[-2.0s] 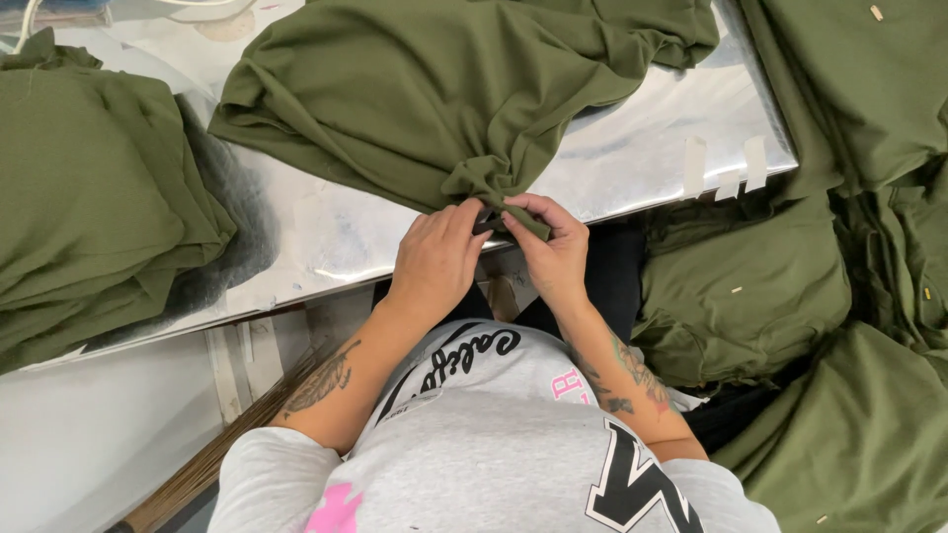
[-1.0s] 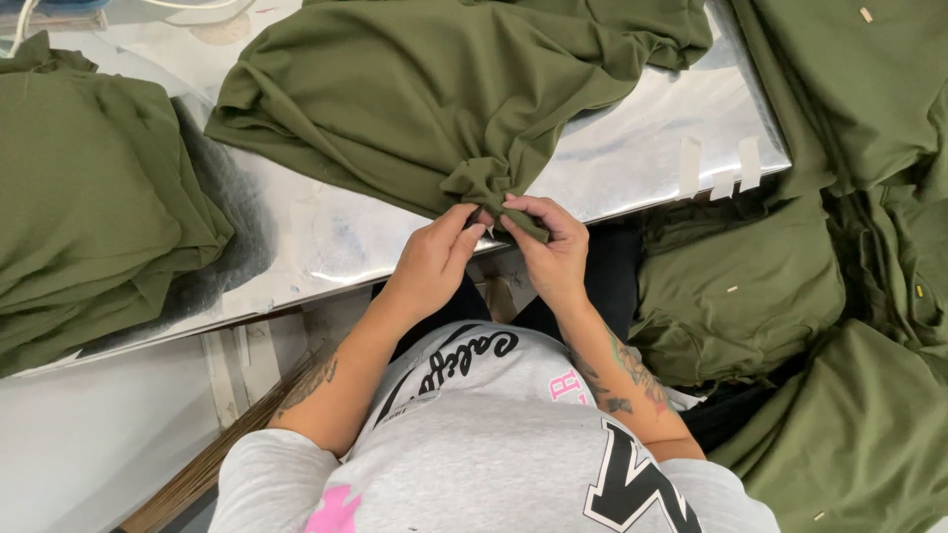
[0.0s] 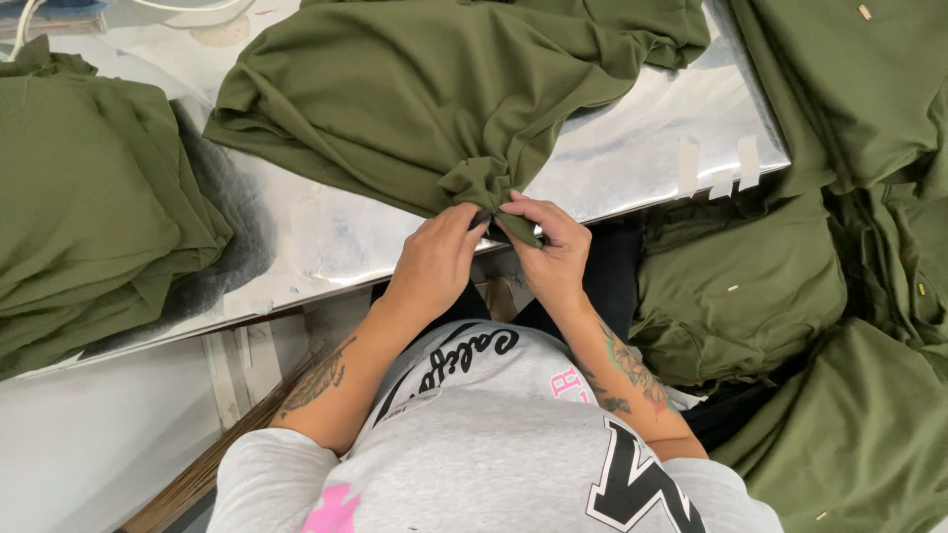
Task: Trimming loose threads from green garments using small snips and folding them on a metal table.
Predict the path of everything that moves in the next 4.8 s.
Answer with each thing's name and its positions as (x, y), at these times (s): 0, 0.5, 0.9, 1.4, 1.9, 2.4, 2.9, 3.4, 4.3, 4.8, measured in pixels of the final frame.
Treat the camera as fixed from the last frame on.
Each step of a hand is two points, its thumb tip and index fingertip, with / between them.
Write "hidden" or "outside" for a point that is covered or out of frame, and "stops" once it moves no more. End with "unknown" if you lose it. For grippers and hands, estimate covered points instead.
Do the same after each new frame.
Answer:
olive green T-shirt: (441, 92) (449, 94) (446, 97) (391, 153) (447, 142) (412, 129) (433, 135) (436, 126) (480, 140) (476, 141)
small black thread snips: (480, 219) (360, 200) (239, 181) (41, 149) hidden hidden hidden hidden (350, 137) (346, 146)
left hand: (484, 226)/(483, 218) (367, 176)/(348, 137) (277, 136)/(237, 86) (108, 137)/(69, 90) (486, 260)/(474, 218) (423, 223)/(416, 225) (298, 179)/(241, 136) (288, 242)/(304, 213) (363, 146)/(359, 136) (364, 152)/(361, 143)
right hand: (498, 214)/(505, 205) (616, 167)/(650, 150) (636, 164)/(644, 147) (517, 350)/(514, 325) (640, 68)/(716, 32) outside (346, 22)/outside unknown

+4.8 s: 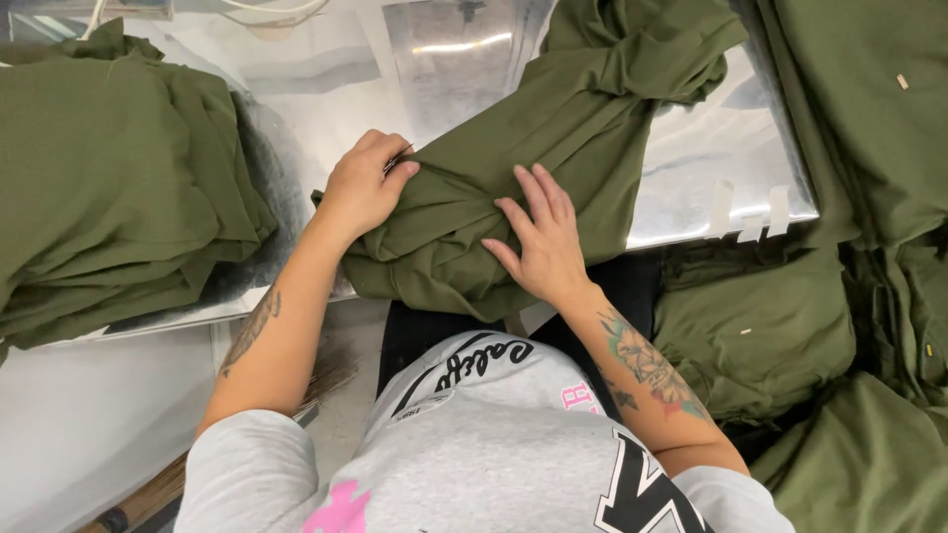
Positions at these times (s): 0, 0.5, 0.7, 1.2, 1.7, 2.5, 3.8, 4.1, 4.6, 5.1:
olive green T-shirt: (518, 170) (503, 182) (494, 189) (483, 169) (458, 171) (478, 192) (481, 196) (486, 195) stops
small black thread snips: (394, 161) (364, 148) (350, 142) (315, 126) (408, 113) (468, 170) (495, 180) (498, 175) (487, 188) (497, 186)
left hand: (410, 169)/(408, 160) (450, 147)/(448, 120) (589, 138)/(600, 93) (357, 124)/(341, 126) (421, 121)/(421, 113) (478, 178)/(483, 147) (488, 191)/(484, 193) (489, 187)/(484, 190) (480, 199)/(475, 198) (490, 198)/(488, 193)
right hand: (482, 239)/(498, 200) (602, 178)/(615, 156) (547, 218)/(552, 200) (599, 142)/(616, 117) (488, 48)/outside (493, 183)/(508, 166) (539, 161)/(534, 163) (538, 163)/(534, 163) (520, 180)/(521, 179) (516, 178)/(515, 179)

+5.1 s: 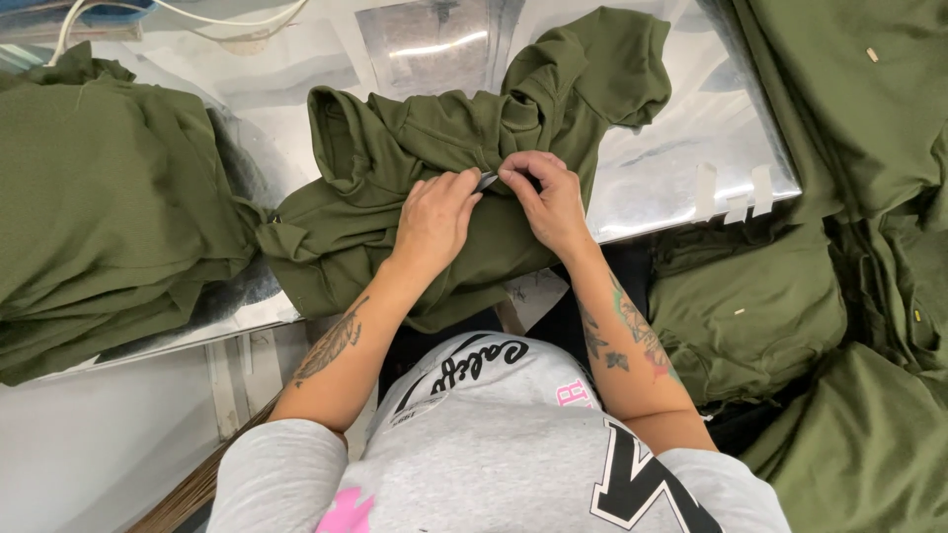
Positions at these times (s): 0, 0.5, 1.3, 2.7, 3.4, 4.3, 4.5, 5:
olive green T-shirt: (477, 195) (477, 195) (480, 195) (460, 193) (459, 206) (463, 206) (466, 209) (475, 209)
small black thread snips: (484, 181) (468, 179) (476, 176) (304, 145) (383, 168) (420, 147) (420, 172) (430, 186)
left hand: (478, 193)/(476, 188) (463, 192)/(462, 181) (475, 190)/(475, 175) (332, 141)/(293, 122) (432, 172)/(427, 173) (446, 147)/(452, 127) (455, 179)/(447, 150) (475, 198)/(473, 166)
right hand: (503, 171)/(502, 172) (513, 167)/(514, 138) (516, 170)/(523, 118) (511, 172)/(524, 128) (474, 178)/(480, 165) (480, 217)/(489, 192) (493, 198)/(487, 201) (518, 181)/(510, 190)

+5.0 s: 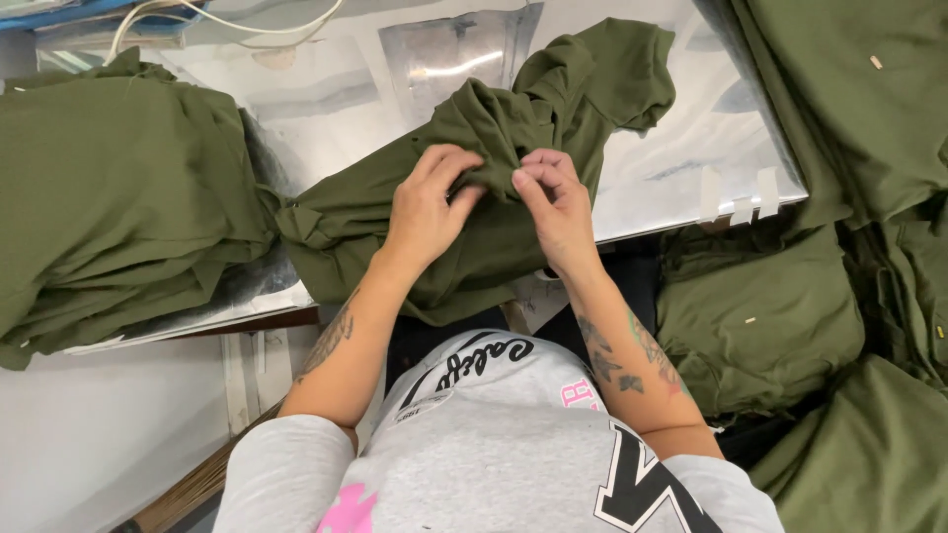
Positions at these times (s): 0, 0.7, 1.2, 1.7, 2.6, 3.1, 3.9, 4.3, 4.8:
olive green T-shirt: (481, 200) (487, 197) (472, 185) (475, 197) (472, 191) (463, 194) stops
small black thread snips: (439, 175) (451, 193) hidden hidden (357, 125) (364, 187) (368, 182) stops
left hand: (482, 189)/(480, 158) (483, 187)/(474, 160) (501, 222)/(511, 222) (454, 202)/(450, 191) (397, 129)/(392, 94) (400, 195)/(376, 162) (394, 192)/(378, 167) (396, 197)/(375, 167) (394, 198)/(379, 179)
right hand: (522, 173)/(516, 183) (542, 167)/(534, 180) (518, 169)/(515, 182) (550, 165)/(544, 173) (512, 240)/(511, 239) (533, 175)/(538, 152) (506, 163)/(515, 142) (529, 141)/(530, 141) (526, 144)/(526, 142)

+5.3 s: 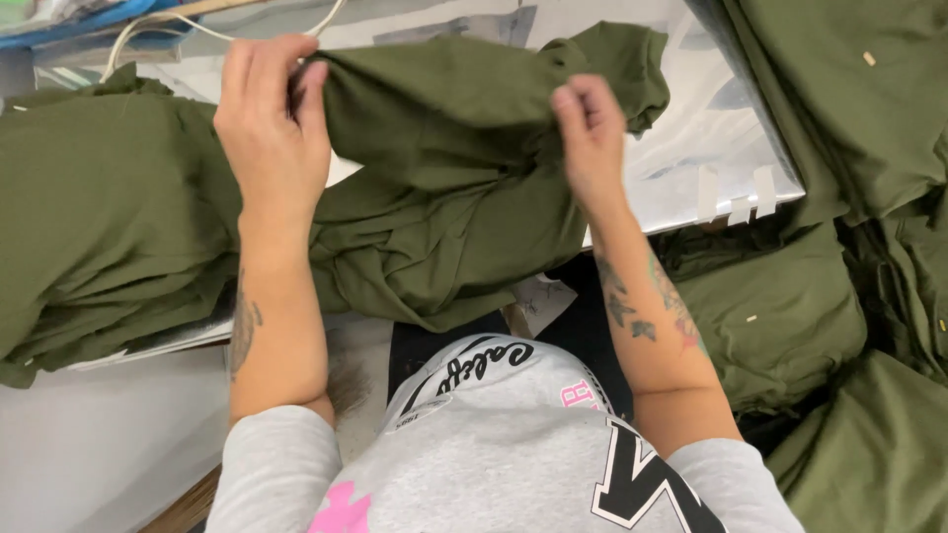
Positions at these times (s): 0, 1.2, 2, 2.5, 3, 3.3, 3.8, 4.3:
olive green T-shirt: (452, 170) (470, 197) (476, 187) (467, 190) (482, 182) (487, 174) (445, 199) (439, 197)
left hand: (322, 82)/(330, 73) (412, 191)/(417, 187) (504, 275)/(496, 220) (223, 116)/(212, 116) (364, 119)/(366, 111) (388, 115)/(384, 97) (370, 142)/(370, 129) (489, 247)/(479, 214)
right hand: (558, 97)/(557, 102) (484, 203)/(522, 121) (579, 138)/(601, 109) (658, 114)/(673, 94) (653, 112)/(661, 106) (665, 94)/(642, 92) (529, 153)/(513, 109) (496, 199)/(497, 197)

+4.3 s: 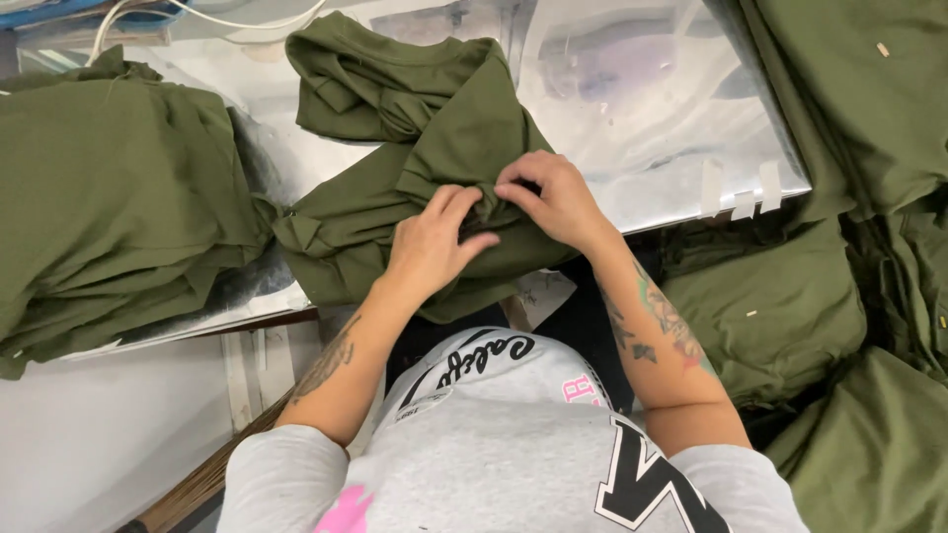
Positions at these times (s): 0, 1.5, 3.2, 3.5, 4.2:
olive green T-shirt: (437, 185) (448, 183) (207, 265) (369, 127) (470, 207)
left hand: (488, 237)/(478, 203) (457, 178)/(426, 138) unknown
right hand: (496, 188)/(497, 186) (506, 153)/(495, 133) (531, 147)/(571, 138) (638, 50)/outside (568, 122)/(549, 117)

